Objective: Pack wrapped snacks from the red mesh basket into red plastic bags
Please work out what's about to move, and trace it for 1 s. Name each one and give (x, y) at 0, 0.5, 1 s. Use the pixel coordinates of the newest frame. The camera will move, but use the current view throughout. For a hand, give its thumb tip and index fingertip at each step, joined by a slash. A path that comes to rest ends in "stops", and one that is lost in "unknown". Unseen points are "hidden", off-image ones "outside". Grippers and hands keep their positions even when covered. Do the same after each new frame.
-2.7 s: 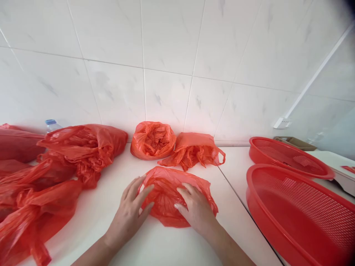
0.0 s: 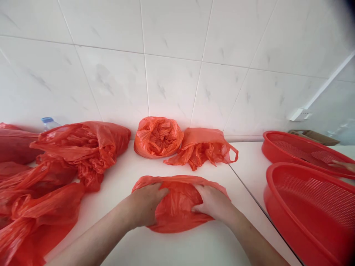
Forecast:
red plastic bag: (179, 203) (181, 217) (182, 212)
left hand: (151, 216)/(169, 198) (173, 196)/(178, 196) (168, 195)/(178, 190)
right hand: (195, 207)/(190, 186) (194, 208)/(188, 195) (191, 197)/(190, 198)

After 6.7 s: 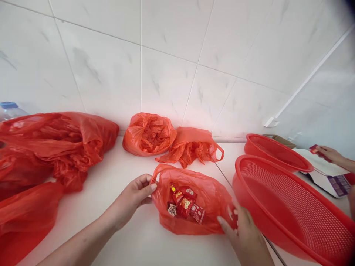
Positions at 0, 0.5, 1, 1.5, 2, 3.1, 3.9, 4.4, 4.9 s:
red plastic bag: (191, 201) (204, 178) (196, 176) (199, 196) (197, 192) (191, 190) (194, 191) outside hidden
left hand: (159, 184)/(158, 188) (165, 123)/(158, 126) (167, 135)/(163, 132) (193, 157)/(199, 151) (186, 158)/(189, 165) (208, 208)/(208, 218) (187, 205)/(194, 203) outside (7, 172)/(20, 146)
right hand: (221, 215)/(230, 206) (258, 142)/(259, 144) (232, 137)/(231, 141) (189, 164)/(183, 161) (203, 148)/(190, 155) (190, 164)/(186, 165) (188, 166)/(186, 163) unknown

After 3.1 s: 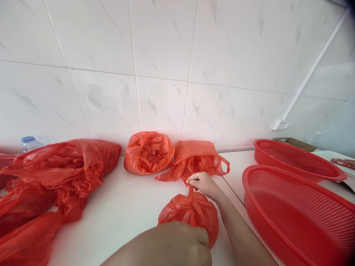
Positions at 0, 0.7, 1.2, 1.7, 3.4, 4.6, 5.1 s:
red plastic bag: (190, 216) (195, 215) outside hidden hidden hidden hidden
red plastic bag: hidden hidden hidden (191, 177) (185, 181) (181, 204) (186, 201)
left hand: (205, 241)/(204, 256) (187, 235)/(195, 232) outside (8, 208)/(23, 180) (175, 186)/(180, 181) (171, 224)/(184, 214) (157, 196)/(157, 202)

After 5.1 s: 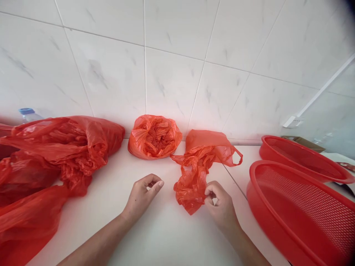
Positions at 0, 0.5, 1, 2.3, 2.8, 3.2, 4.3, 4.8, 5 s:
red plastic bag: (191, 188) (178, 188) (188, 196) (204, 200) (192, 201) (196, 210) (193, 217) (196, 216) (197, 218)
left hand: (163, 181)/(162, 187) (163, 188)/(158, 170) (174, 200)/(174, 206) (173, 186)/(176, 175) (187, 229)/(197, 233) (171, 219)/(186, 219) (182, 177)/(192, 170) (173, 229)/(192, 215) (184, 218)/(193, 215)
right hand: (210, 200)/(209, 199) (225, 198)/(221, 197) (196, 204)/(194, 192) (215, 207)/(204, 203) (190, 229)/(178, 206) (208, 195)/(204, 183) (206, 223)/(198, 218) (210, 194)/(206, 185) (211, 198)/(213, 205)

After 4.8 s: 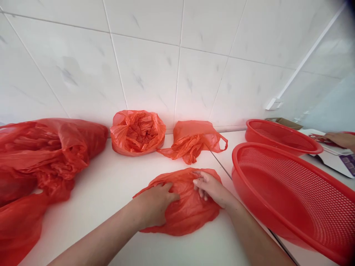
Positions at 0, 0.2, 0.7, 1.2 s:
left hand: (161, 217)/(179, 202) (170, 206)/(179, 202) (171, 172)/(174, 170) (144, 178)/(148, 184)
right hand: (195, 180)/(193, 173) (195, 184)/(197, 190) (200, 189)/(196, 189) (206, 171)/(208, 179)

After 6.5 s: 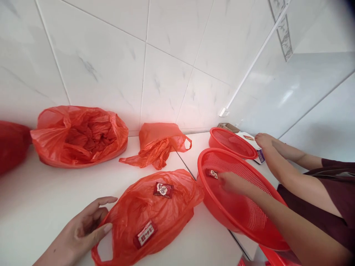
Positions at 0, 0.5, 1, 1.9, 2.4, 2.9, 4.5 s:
red plastic bag: hidden (152, 215) (148, 210) (136, 192) (133, 186) (148, 190) (128, 222)
dark red snack packet with white emblem: (163, 190) (163, 190) (163, 190) hidden hidden (145, 196) hidden

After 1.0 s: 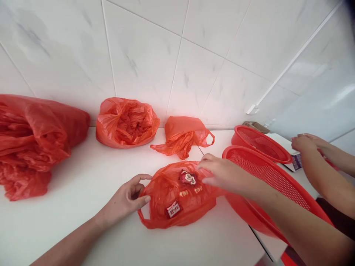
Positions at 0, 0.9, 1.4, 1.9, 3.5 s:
red plastic bag: (180, 187) (182, 166) (169, 165) (179, 172) (162, 194)
dark red snack packet with white emblem: (189, 178) hidden hidden (174, 177) hidden
right hand: (207, 178)/(201, 177) (236, 128)/(238, 132) (222, 124)/(215, 134) (180, 188)/(183, 160) (171, 171)/(167, 167)

